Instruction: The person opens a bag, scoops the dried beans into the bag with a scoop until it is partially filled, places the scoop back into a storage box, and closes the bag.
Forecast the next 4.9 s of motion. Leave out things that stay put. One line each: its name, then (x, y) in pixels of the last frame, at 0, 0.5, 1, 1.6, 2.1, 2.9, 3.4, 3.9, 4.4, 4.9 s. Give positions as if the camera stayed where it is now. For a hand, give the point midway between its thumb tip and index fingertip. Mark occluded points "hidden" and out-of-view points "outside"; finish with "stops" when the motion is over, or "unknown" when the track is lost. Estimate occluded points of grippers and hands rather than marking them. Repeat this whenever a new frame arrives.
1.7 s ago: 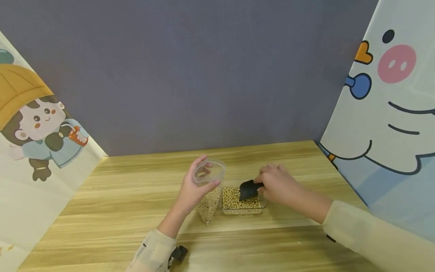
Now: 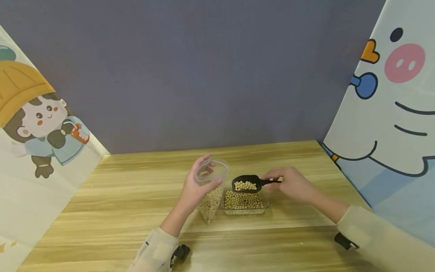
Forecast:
clear zip bag of beans: (211, 193) (211, 193) (209, 194) (201, 192) (216, 201) (217, 204) (235, 214) (245, 206) stops
black plastic scoop: (252, 184) (240, 155) (229, 154) (246, 198) (242, 188) (245, 180) (253, 186) stops
clear storage box of beans: (245, 200) (245, 200) (245, 200) (245, 202) (244, 197) (247, 189) hidden hidden hidden (249, 195)
left hand: (217, 168) (219, 169) (213, 169) (198, 166) (214, 174) (217, 176) (235, 179) (227, 188) (232, 187) (224, 189)
right hand: (264, 183) (251, 152) (243, 151) (255, 194) (252, 186) (250, 172) (243, 202) (262, 194) (266, 190) (271, 190)

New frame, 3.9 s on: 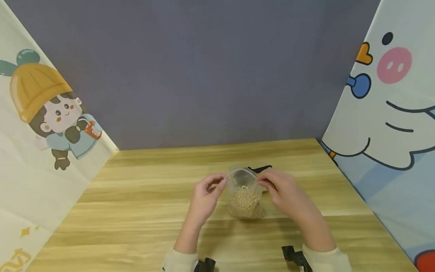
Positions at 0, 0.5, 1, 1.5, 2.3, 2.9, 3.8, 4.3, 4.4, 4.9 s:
clear zip bag of beans: (245, 196) (245, 195) (245, 197) (242, 199) (243, 202) (243, 206) (244, 209) (243, 207) (243, 207) (248, 209)
left hand: (229, 179) (233, 178) (226, 180) (226, 182) (235, 188) (243, 194) (247, 198) (237, 195) stops
right hand: (260, 184) (264, 181) (268, 181) (264, 185) (258, 190) (251, 197) (248, 200) (251, 197) (255, 197) (268, 191)

